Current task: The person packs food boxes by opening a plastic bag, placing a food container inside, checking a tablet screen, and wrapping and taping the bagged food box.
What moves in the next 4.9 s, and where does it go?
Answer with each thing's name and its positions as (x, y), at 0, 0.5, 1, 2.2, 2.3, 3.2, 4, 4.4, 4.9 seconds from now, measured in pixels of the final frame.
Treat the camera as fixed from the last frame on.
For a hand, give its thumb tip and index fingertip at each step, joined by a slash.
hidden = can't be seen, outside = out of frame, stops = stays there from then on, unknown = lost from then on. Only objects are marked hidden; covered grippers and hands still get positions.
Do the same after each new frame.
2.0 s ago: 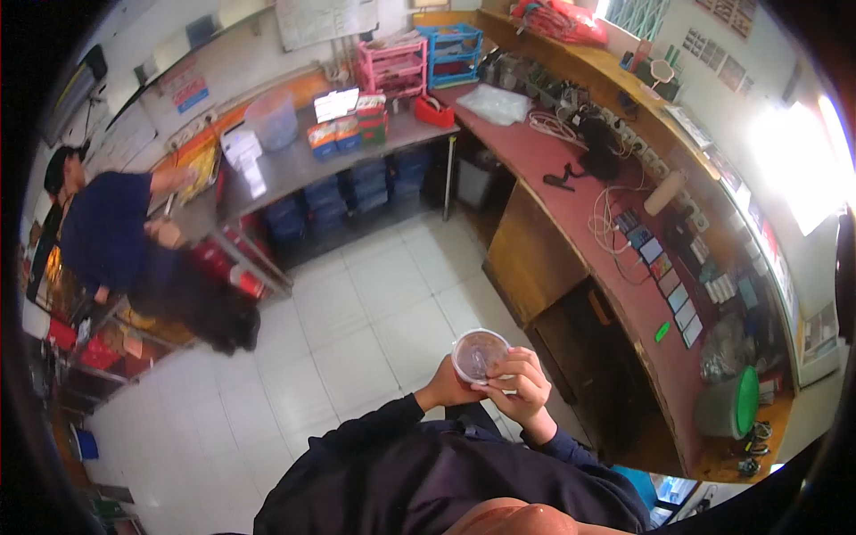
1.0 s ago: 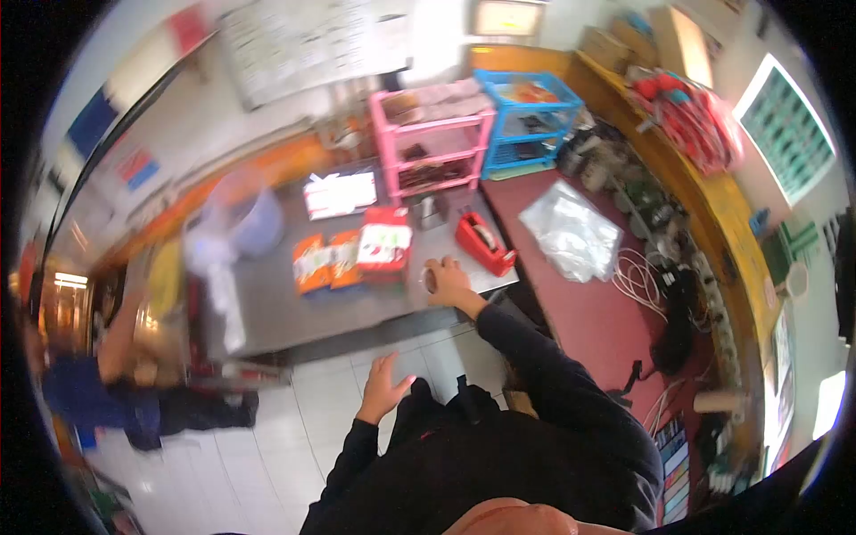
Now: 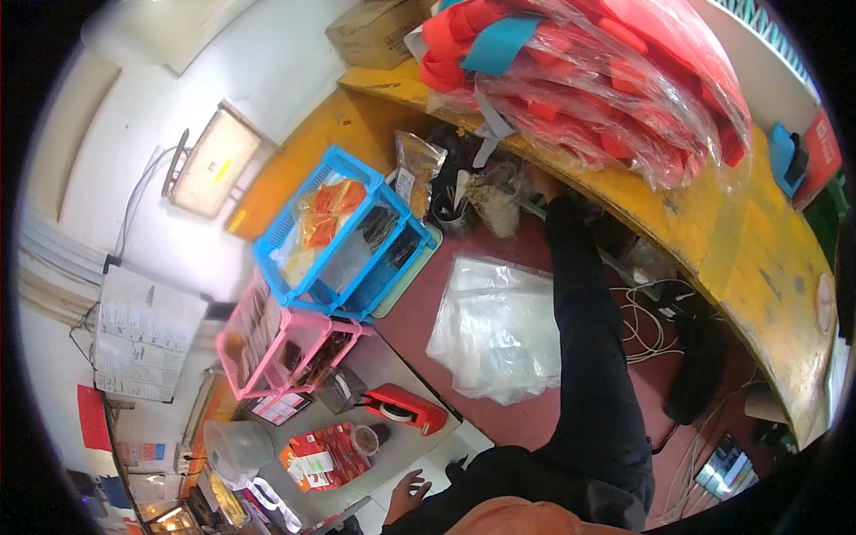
blue-printed pack of small plastic bags: hidden (554, 243) (466, 458) (472, 467) (476, 463) (490, 450) (598, 249) (546, 179) hidden
small clear plastic bag: hidden hidden hidden hidden (517, 495) (606, 524) (583, 312) (541, 229) (424, 496)
left hand: (429, 485)/(419, 472) (442, 452)/(435, 430) (463, 462)/(476, 436) (484, 481)/(484, 438) (486, 476)/(487, 438) (489, 449)/(493, 435) (414, 424)/(405, 390) (393, 444)/(385, 425) (408, 496)/(410, 470)
right hand: (536, 158)/(535, 143) (579, 245)/(586, 227) (503, 473)/(515, 460) (505, 500)/(515, 500) (522, 496)/(531, 495) (692, 486)/(687, 499) (611, 257)/(615, 254) (542, 180)/(553, 168) (454, 480)/(460, 461)

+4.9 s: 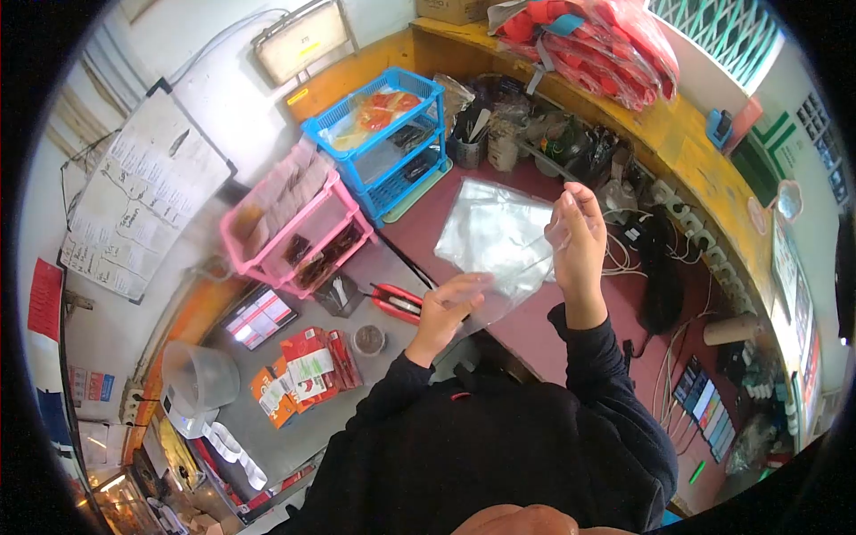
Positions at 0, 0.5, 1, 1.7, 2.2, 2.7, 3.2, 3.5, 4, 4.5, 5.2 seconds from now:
small clear plastic bag: (515, 274) (396, 336) (351, 339) (381, 366) (396, 378) (373, 376) (364, 353) (352, 345) (343, 368) (340, 359) (384, 363)
left hand: (484, 302)/(482, 276) (390, 347)/(395, 347) (367, 368)/(366, 358) (376, 359)/(383, 351) (390, 380)/(382, 382) (354, 395)/(351, 385) (373, 393)/(366, 386) (363, 377)/(343, 368) (354, 374)/(351, 367) (340, 377)/(343, 358) (376, 379)/(359, 375)
right hand: (566, 198)/(566, 187) (404, 340)/(421, 328) (368, 383)/(360, 360) (399, 386)/(397, 383) (411, 369)/(418, 362) (393, 357)/(395, 355) (382, 345)/(379, 341) (371, 367)/(371, 357) (372, 365)/(379, 360) (380, 368)/(402, 370) (404, 347)/(422, 359)

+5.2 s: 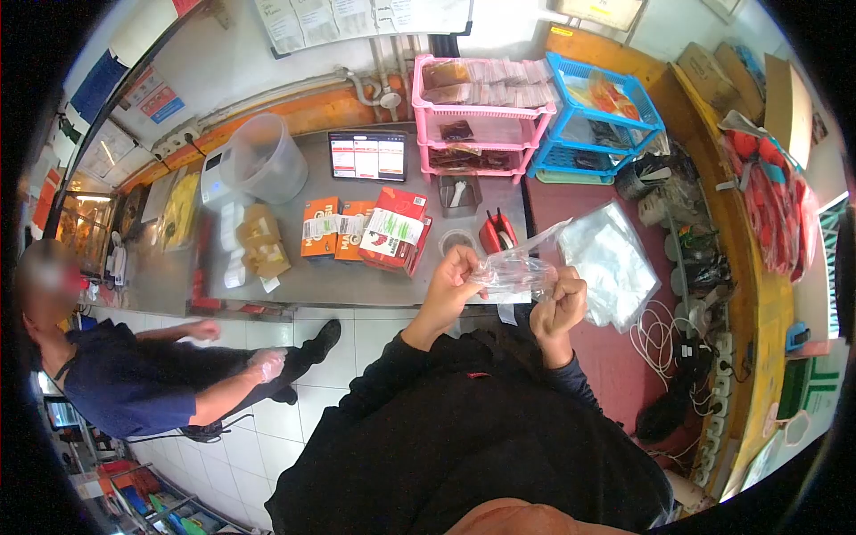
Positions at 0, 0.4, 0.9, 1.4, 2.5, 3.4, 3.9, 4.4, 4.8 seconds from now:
lidded plastic cup with dark contents: (456, 245) (456, 245) (456, 245) (456, 245) (456, 245) (452, 261) (530, 239) (497, 248) (459, 274)
small clear plastic bag: (515, 272) (513, 267) (496, 272) (506, 255) (450, 246) (465, 263) (530, 232) (492, 245) (458, 277)
left hand: (486, 280)/(477, 265) (497, 272)/(495, 246) (464, 258)/(473, 240) (449, 251)/(463, 237) (437, 268)/(434, 239) (426, 287)/(422, 233) (535, 312)/(556, 281) (480, 254)/(470, 235) (463, 290)/(452, 267)
right hand: (549, 273)/(557, 293) (504, 268)/(520, 264) (512, 271)/(528, 284) (545, 251)/(561, 240) (463, 250)/(463, 228) (474, 286)/(479, 241) (531, 254)/(561, 234) (493, 257)/(511, 228) (465, 292)/(467, 255)

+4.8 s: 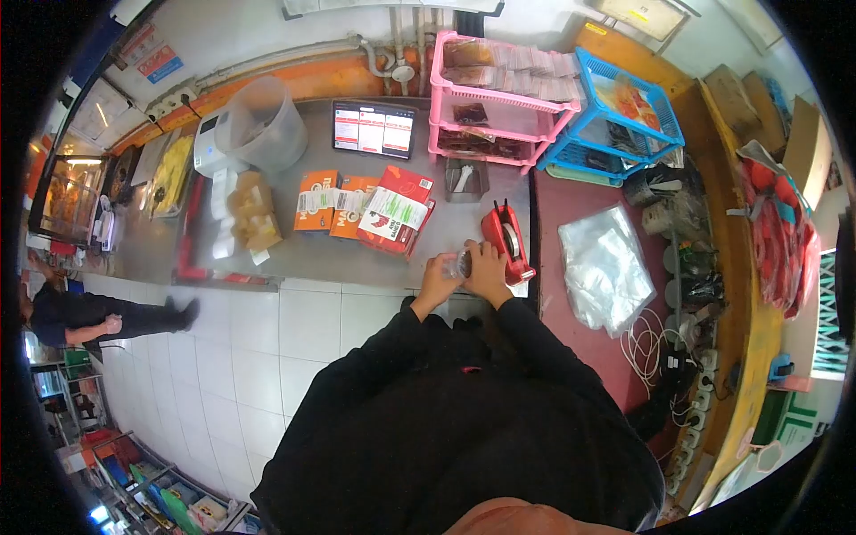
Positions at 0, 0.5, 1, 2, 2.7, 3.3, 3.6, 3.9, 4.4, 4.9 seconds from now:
lidded plastic cup with dark contents: (460, 265) (473, 264) (473, 264) (473, 264) (473, 264) (473, 264) (473, 264) (473, 264) (473, 264) (484, 282)
small clear plastic bag: (457, 266) (477, 267) (474, 264) (477, 259) (473, 256) (470, 262) (473, 260) (472, 261) (471, 263) (484, 279)
left hand: (462, 280)/(453, 255) (466, 273)/(463, 252) (454, 259)/(447, 259) (456, 239)/(453, 229) (470, 247)/(475, 240) (474, 241)/(478, 234) (479, 246)/(473, 227) (483, 247)/(483, 249) (464, 228)/(466, 233) (445, 225)/(451, 223)
right hand: (464, 283)/(469, 244) (489, 278)/(498, 273) (492, 264)/(492, 261) (496, 261)/(496, 260) (486, 243)/(484, 227) (483, 241)/(479, 225) (482, 245)/(492, 221) (486, 250)/(497, 241) (484, 292)/(493, 288) (478, 299)/(494, 263)

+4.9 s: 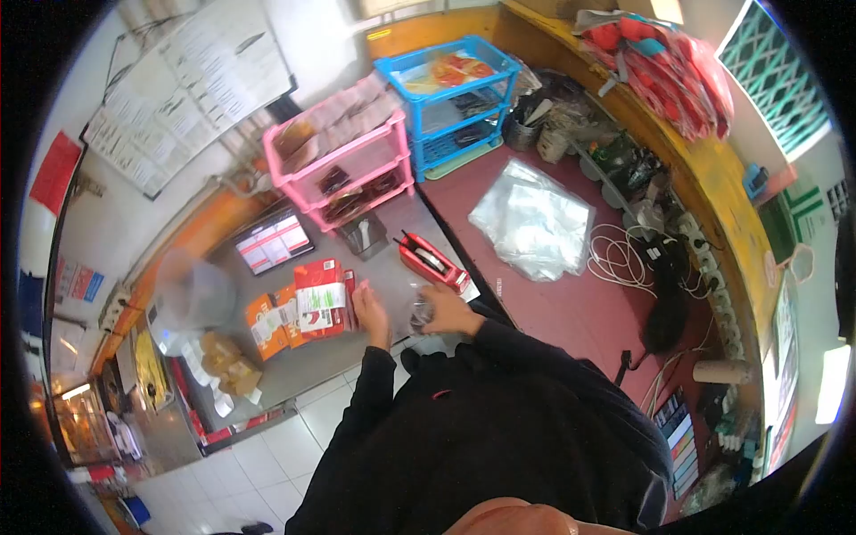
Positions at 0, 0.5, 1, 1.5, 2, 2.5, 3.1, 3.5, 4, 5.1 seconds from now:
lidded plastic cup with dark contents: (423, 312) (596, 301) (620, 300) (620, 300) (620, 300) (620, 300) (620, 300) hidden hidden hidden
small clear plastic bag: (421, 309) (596, 301) (620, 300) (620, 300) (620, 300) (620, 300) (620, 300) hidden hidden hidden
large clear plastic bag: hidden (546, 212) (547, 214) (548, 219) (519, 269) (423, 224) (414, 312) (425, 264) (472, 279) (412, 295)
left hand: (364, 286)/(369, 280) (554, 239)/(553, 236) (549, 236)/(534, 233) (584, 166)/(581, 182) (521, 193)/(519, 210) (379, 277)/(413, 256) (413, 272)/(425, 266) (331, 321)/(332, 308) (409, 280)/(407, 268) (374, 329)/(364, 314)
right hand: (427, 328)/(421, 291) (588, 309)/(605, 288) (617, 282)/(642, 255) (517, 251)/(525, 231) (600, 233)/(558, 189) (465, 182)/(455, 168) (414, 318)/(426, 291) (536, 232)/(540, 229) (510, 235)/(501, 232) (468, 274)/(453, 254)

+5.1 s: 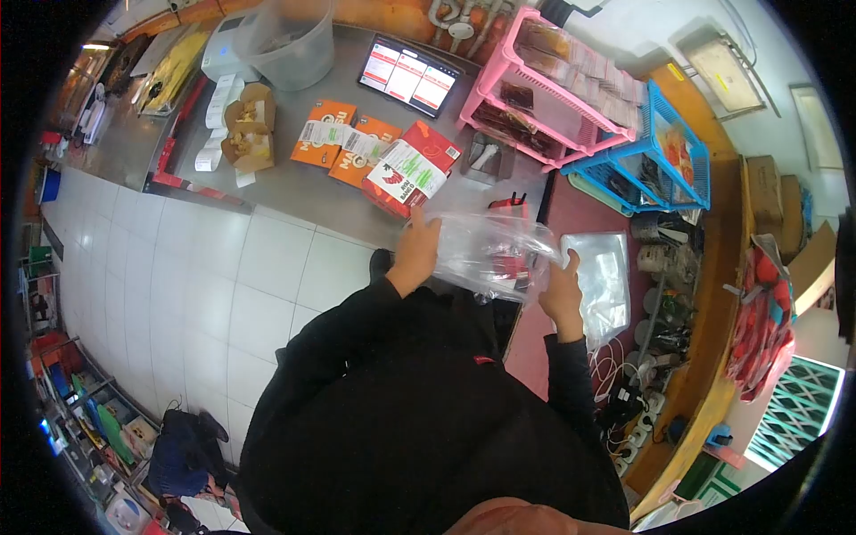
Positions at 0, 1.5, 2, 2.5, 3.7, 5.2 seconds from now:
large clear plastic bag: (492, 254) (442, 255) (466, 264) (469, 263) (441, 229) (472, 241)
red food box with white receipt label: (412, 169) (414, 166) (495, 144) (500, 149) stops
red food box with chicken logo: hidden (371, 157) (371, 157) (382, 165) (436, 235) hidden
red food box with chicken logo: hidden hidden hidden hidden (404, 175) (459, 248)
left hand: (432, 243)/(439, 223) (399, 279)/(414, 254) (428, 289)/(444, 242) (435, 294)/(445, 237) (405, 267)/(385, 209) (422, 280)/(429, 222)
right hand: (545, 287)/(550, 262) (426, 185)/(389, 138) (486, 165)/(496, 113) (424, 181)/(394, 151) (449, 262)/(434, 227) (464, 268)/(463, 226)

